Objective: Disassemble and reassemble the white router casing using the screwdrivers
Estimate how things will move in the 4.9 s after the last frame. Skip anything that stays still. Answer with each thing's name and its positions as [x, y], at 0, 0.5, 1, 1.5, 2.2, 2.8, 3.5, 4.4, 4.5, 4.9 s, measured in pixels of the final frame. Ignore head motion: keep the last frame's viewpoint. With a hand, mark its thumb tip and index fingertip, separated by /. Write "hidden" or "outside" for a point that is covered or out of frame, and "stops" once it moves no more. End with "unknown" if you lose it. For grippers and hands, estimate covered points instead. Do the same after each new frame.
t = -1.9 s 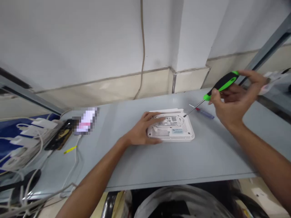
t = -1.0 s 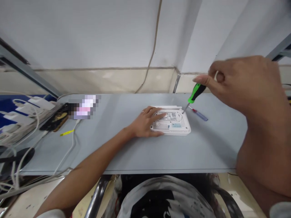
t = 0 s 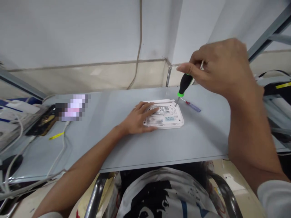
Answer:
right hand: [177, 68]/[189, 75] [175, 68]/[183, 64] [174, 78]/[185, 81] [189, 79]/[185, 80] [184, 79]/[186, 83] [180, 75]/[188, 75] [198, 73]/[181, 70] [190, 74]/[179, 78] [183, 74]/[178, 77] [191, 76]/[182, 80]

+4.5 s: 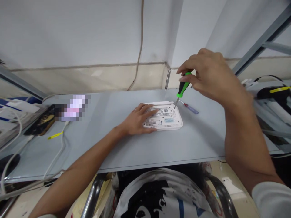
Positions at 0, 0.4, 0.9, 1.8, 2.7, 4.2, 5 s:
green and black screwdriver: [182, 89] [182, 90] [181, 90] [182, 92] [167, 94] [147, 108] [143, 106]
left hand: [155, 131]/[159, 111] [156, 131]/[159, 111] [156, 130]/[160, 111] [148, 133]/[156, 109] [155, 132]/[159, 109] [153, 130]/[157, 109] [152, 131]/[155, 111]
right hand: [181, 78]/[176, 80] [188, 80]/[180, 83] [178, 77]/[179, 84] [180, 88]/[177, 89] [171, 83]/[168, 83] [144, 105]/[144, 97] [141, 108]/[138, 96]

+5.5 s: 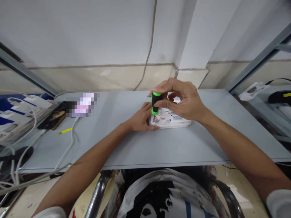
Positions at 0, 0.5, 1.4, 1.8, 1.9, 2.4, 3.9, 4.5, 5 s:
green and black screwdriver: [156, 105] [154, 106] [156, 104] [150, 108] [152, 105] [154, 103] [159, 107] [158, 106] [157, 107]
right hand: [157, 104]/[151, 95] [156, 106]/[149, 95] [155, 108]/[152, 93] [156, 108]/[147, 96] [154, 107]/[145, 95] [154, 104]/[145, 92] [157, 98]/[149, 98] [155, 99]/[157, 98] [148, 102]/[153, 96]

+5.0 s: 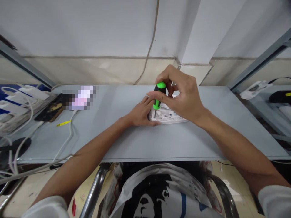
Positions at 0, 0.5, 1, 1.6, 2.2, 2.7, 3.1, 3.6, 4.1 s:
green and black screwdriver: [158, 99] [158, 98] [155, 99] [155, 100] [156, 95] [204, 86] [200, 90] stops
white router: [170, 112] [170, 111] [170, 111] [171, 112] [169, 112] [166, 109] [164, 108] [165, 102] [165, 102]
small blue screwdriver: hidden hidden hidden hidden [198, 106] [198, 106] [198, 106] [191, 91] [186, 98]
left hand: [160, 125]/[162, 103] [160, 125]/[162, 103] [158, 123]/[161, 101] [158, 123]/[161, 101] [160, 124]/[162, 103] [154, 122]/[157, 100] [150, 119]/[155, 97] [155, 115]/[154, 97] [150, 101]/[152, 94]
right hand: [148, 95]/[154, 89] [150, 101]/[148, 91] [156, 95]/[142, 90] [148, 102]/[143, 92] [152, 93]/[143, 78] [192, 79]/[191, 72] [189, 87]/[189, 85] [187, 89]/[184, 90] [181, 96]/[178, 97]

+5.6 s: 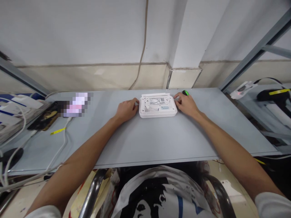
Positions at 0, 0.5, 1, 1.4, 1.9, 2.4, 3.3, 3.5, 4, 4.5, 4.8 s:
green and black screwdriver: [186, 94] [186, 94] [186, 94] [187, 97] [209, 80] [191, 82] [151, 83] [162, 82] [168, 84] stops
small blue screwdriver: [178, 101] [181, 103] [185, 107] [188, 110] stops
left hand: [136, 107]/[138, 105] [136, 107]/[138, 105] [136, 106]/[138, 104] [136, 107]/[138, 104] [137, 107]/[138, 101] [137, 107]/[141, 99] [137, 107]/[141, 100] [139, 103]/[142, 100] [150, 110]/[148, 98] [151, 113]/[148, 98] [152, 113]/[148, 99]
right hand: [176, 102]/[173, 100] [176, 104]/[173, 102] [176, 103]/[174, 101] [185, 99]/[186, 92] [214, 77]/[239, 57] [198, 81]/[217, 61] [169, 83]/[171, 69] [167, 72]/[174, 71] [169, 69]/[172, 74] [171, 75]/[169, 69] [172, 68]/[171, 65]

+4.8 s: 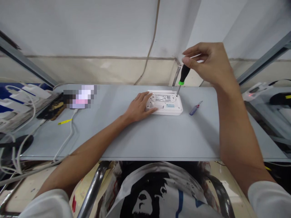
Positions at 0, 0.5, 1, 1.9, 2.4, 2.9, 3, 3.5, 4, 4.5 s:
right hand: [183, 62]/[182, 59] [182, 64]/[183, 64] [182, 60]/[188, 61] [185, 62]/[183, 63] [182, 59]/[186, 55] [190, 57]/[188, 52] [185, 57]/[186, 52] [184, 62]/[184, 59] [180, 61]/[181, 58] [184, 66]/[180, 54]

